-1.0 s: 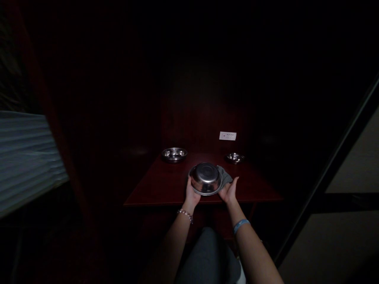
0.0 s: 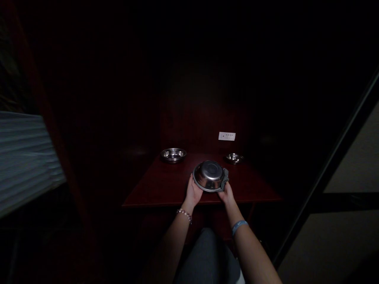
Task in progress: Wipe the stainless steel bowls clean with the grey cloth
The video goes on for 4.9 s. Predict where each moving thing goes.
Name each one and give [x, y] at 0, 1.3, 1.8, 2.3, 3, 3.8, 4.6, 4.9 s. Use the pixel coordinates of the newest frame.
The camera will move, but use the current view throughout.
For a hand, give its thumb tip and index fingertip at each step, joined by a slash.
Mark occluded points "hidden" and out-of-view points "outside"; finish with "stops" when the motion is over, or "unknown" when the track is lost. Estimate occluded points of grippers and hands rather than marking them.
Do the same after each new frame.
stainless steel bowl: [208, 177] [205, 180] [204, 170] [201, 169] [201, 175] stops
grey cloth: [224, 180] [221, 176] [217, 176] stops
left hand: [193, 174]/[200, 172] [193, 172]/[195, 171] [190, 171]/[194, 172] [188, 171]/[191, 171] [185, 170]/[190, 169] [187, 170]/[191, 170] [185, 171]/[186, 171] [185, 171]/[188, 171]

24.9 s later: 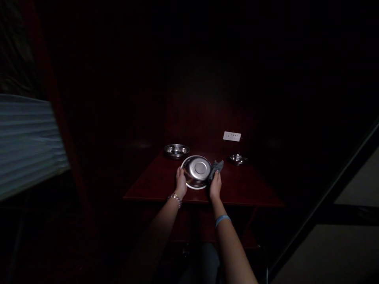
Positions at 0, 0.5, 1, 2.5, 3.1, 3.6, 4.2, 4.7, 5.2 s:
stainless steel bowl: [197, 172] [197, 173] [194, 174] [193, 175] [192, 174] [194, 173] [197, 171] [209, 166] [218, 164]
grey cloth: [217, 168] [210, 167] [204, 168] [194, 171] [192, 171] [197, 172] [204, 171] [215, 172] [223, 178]
left hand: [182, 168]/[183, 165] [184, 167]/[188, 166] [181, 168]/[186, 167] [178, 168]/[187, 166] [180, 169]/[187, 168] [182, 167]/[189, 165] [196, 168]/[199, 168] [193, 167]/[201, 173] [192, 165]/[194, 164]
right hand: [217, 172]/[214, 168] [211, 171]/[214, 165] [202, 174]/[204, 165] [193, 179]/[193, 168] [189, 186]/[190, 170] [196, 183]/[194, 168] [207, 183]/[207, 165] [213, 181]/[221, 167] [222, 172]/[222, 169]

